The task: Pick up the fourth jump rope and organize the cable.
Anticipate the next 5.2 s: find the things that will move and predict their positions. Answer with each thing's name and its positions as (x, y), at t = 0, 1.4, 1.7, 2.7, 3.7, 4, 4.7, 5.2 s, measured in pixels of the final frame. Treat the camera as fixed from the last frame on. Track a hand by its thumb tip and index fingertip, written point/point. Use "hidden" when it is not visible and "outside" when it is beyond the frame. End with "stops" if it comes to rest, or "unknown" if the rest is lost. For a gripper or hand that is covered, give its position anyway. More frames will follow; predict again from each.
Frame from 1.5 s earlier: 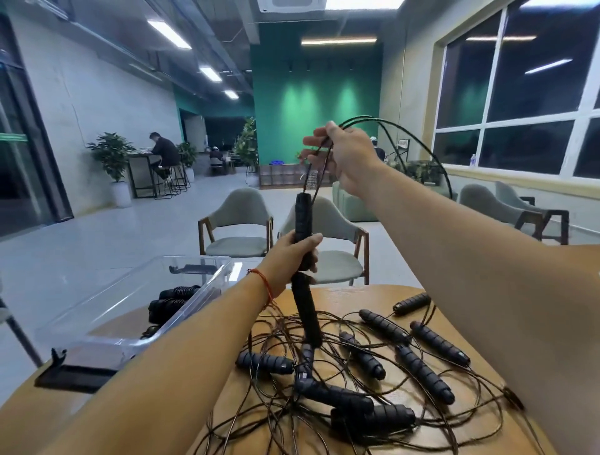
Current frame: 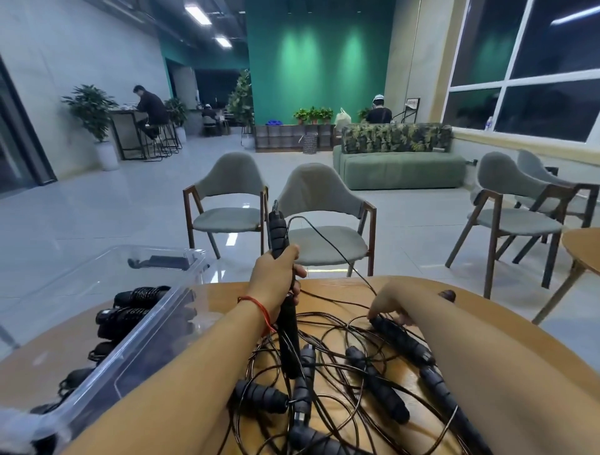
black jump rope with foam handles: (283, 277) (255, 258) (245, 253) (288, 276) (335, 282) stops
left hand: (296, 247)/(298, 258) (261, 218)/(265, 228) (246, 211)/(252, 224) (266, 236)/(285, 254) (307, 287)/(316, 300) (310, 290)/(315, 298) (329, 310)/(329, 316) (315, 291)/(308, 299)
right hand: (371, 316)/(389, 308) (346, 165)/(339, 164) (350, 198)/(350, 206) (294, 293)/(290, 287) (337, 263)/(328, 266) (337, 261)/(334, 261) (337, 261)/(335, 264) (332, 263)/(331, 264)

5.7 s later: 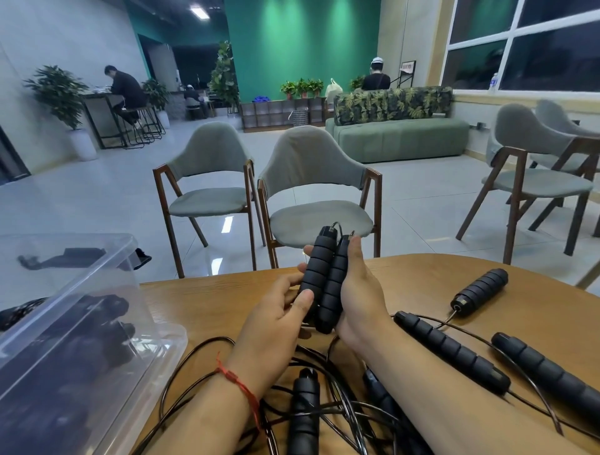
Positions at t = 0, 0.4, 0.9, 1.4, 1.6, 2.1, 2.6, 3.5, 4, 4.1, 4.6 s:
black jump rope with foam handles: (325, 278) (324, 277) (320, 274) (295, 275) (296, 278) (288, 283) (240, 277) (215, 281) (283, 293) (289, 297) (332, 321)
left hand: (309, 291)/(314, 272) (307, 294)/(313, 273) (333, 304)/(316, 267) (302, 313)/(276, 259) (291, 319)/(273, 270) (282, 318)/(279, 273) (268, 284)/(265, 253) (232, 257)/(226, 271) (321, 296)/(288, 273) (306, 291)/(301, 286) (311, 317)/(325, 282)
right hand: (355, 240)/(316, 250) (356, 239)/(321, 247) (347, 239)/(318, 248) (300, 263)/(296, 259) (298, 266)/(296, 263) (311, 251)/(319, 254) (291, 280)/(284, 301) (311, 283)/(323, 289) (298, 275)/(310, 285) (290, 283)/(299, 292) (322, 276)/(331, 285)

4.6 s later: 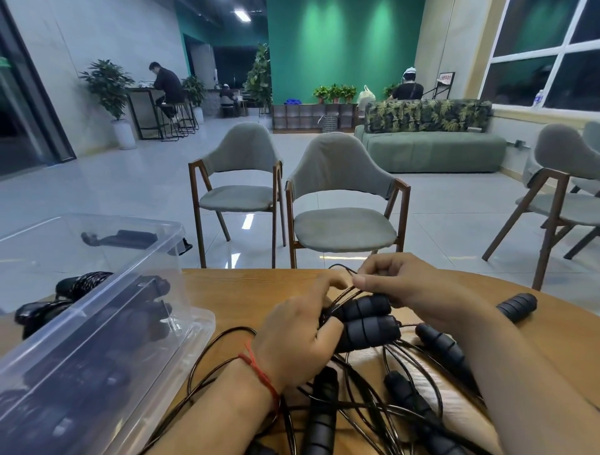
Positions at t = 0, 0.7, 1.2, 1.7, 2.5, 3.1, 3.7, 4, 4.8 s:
black jump rope with foam handles: (356, 324) (305, 286) (280, 278) (269, 277) (285, 267) (314, 273) (363, 324) (377, 340) (306, 270)
left hand: (337, 317)/(353, 286) (292, 273)/(308, 280) (268, 264)/(297, 273) (261, 272)/(288, 272) (281, 256)/(290, 256) (302, 272)/(305, 245) (366, 342)/(352, 270) (379, 365)/(362, 276) (312, 280)/(309, 266)
right hand: (351, 280)/(357, 290) (321, 286)/(313, 297) (315, 301)/(315, 318) (322, 296)/(302, 282) (335, 277)/(366, 301) (332, 266)/(340, 284) (341, 263)/(350, 281) (351, 279)/(378, 302) (333, 288)/(325, 270)

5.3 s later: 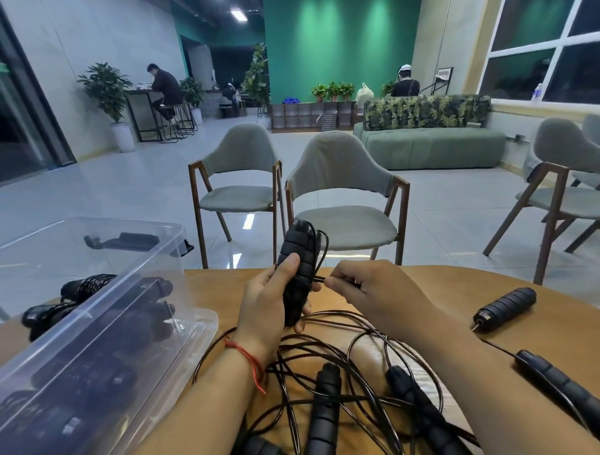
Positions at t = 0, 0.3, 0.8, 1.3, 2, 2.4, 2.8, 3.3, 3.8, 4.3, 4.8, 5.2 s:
black jump rope with foam handles: (297, 272) (267, 259) (270, 254) (315, 271) (342, 303) (368, 324) (348, 298) (298, 266) (262, 257) (246, 255) (244, 242) (243, 190)
left hand: (295, 256)/(307, 267) (264, 247)/(271, 254) (280, 254)/(272, 257) (340, 286)/(308, 244) (351, 311)/(347, 284) (376, 353)/(353, 274) (347, 325)/(339, 271) (296, 264)/(305, 262) (255, 251)/(276, 246) (244, 247)/(251, 247) (245, 235)/(251, 234) (243, 179)/(253, 184)
right hand: (330, 279)/(330, 288) (329, 282)/(344, 306) (350, 251)/(358, 281) (332, 270)/(341, 295) (333, 266)/(347, 273) (349, 279)/(359, 286) (347, 299)/(354, 295) (337, 280)/(326, 280) (342, 289)/(332, 285) (346, 261)/(351, 269) (357, 249)/(362, 261) (332, 248)/(334, 257)

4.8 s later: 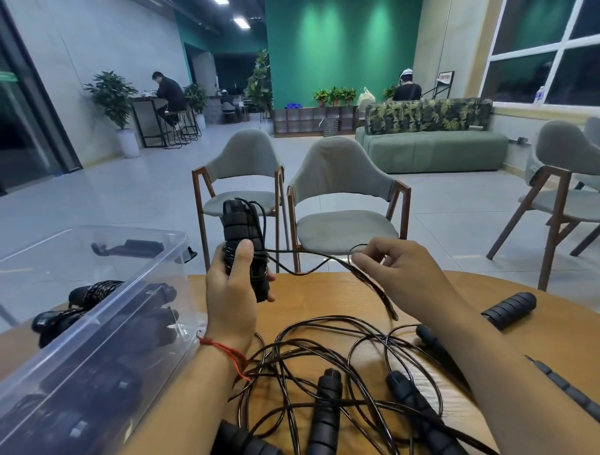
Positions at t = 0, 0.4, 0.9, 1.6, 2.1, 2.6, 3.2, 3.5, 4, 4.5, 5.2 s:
black jump rope with foam handles: (246, 250) (244, 199) (222, 86) outside (104, 80) outside outside outside outside outside (122, 24)
left hand: (246, 242)/(253, 241) (244, 188)/(254, 193) (231, 96)/(222, 105) outside/(134, 18) (141, 127)/(128, 114) (56, 177)/(34, 156) outside outside outside outside (148, 59)/(103, 37)
right hand: (356, 256)/(361, 267) (331, 255)/(333, 264) (369, 189)/(369, 199) (255, 345)/(266, 335) (428, 191)/(397, 202) (474, 151)/(531, 163) outside outside outside (505, 264)/(543, 262) (455, 175)/(431, 178)

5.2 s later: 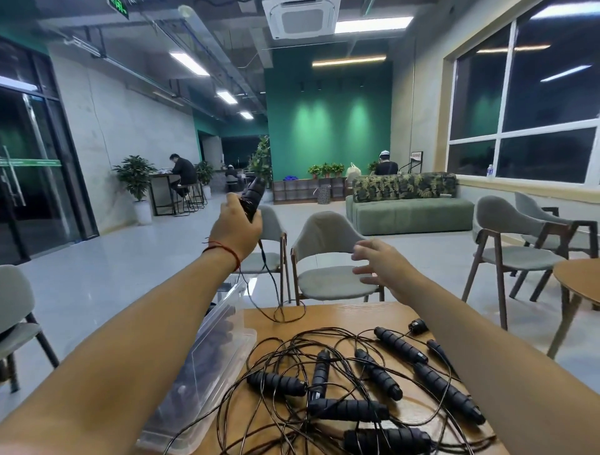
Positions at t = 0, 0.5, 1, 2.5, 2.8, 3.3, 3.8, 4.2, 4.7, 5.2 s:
black jump rope with foam handles: (250, 202) (297, 233) (311, 266) (331, 309) (330, 306) (293, 285) (303, 290) (321, 310) (326, 308) (317, 296)
left hand: (258, 212)/(242, 204) (304, 241)/(294, 229) (319, 272)/(312, 260) (334, 318)/(330, 297) (331, 314)/(323, 284) (293, 282)/(293, 280) (305, 292)/(304, 284) (331, 316)/(329, 305) (330, 317)/(327, 295) (315, 295)/(312, 281)
right hand: (358, 246)/(355, 246) (318, 262)/(319, 247) (319, 273)/(314, 278) (322, 296)/(327, 294) (321, 292)/(322, 294) (315, 288)/(316, 296) (310, 289)/(311, 294) (318, 305)/(323, 303) (321, 291)/(325, 293) (322, 290)/(322, 294)

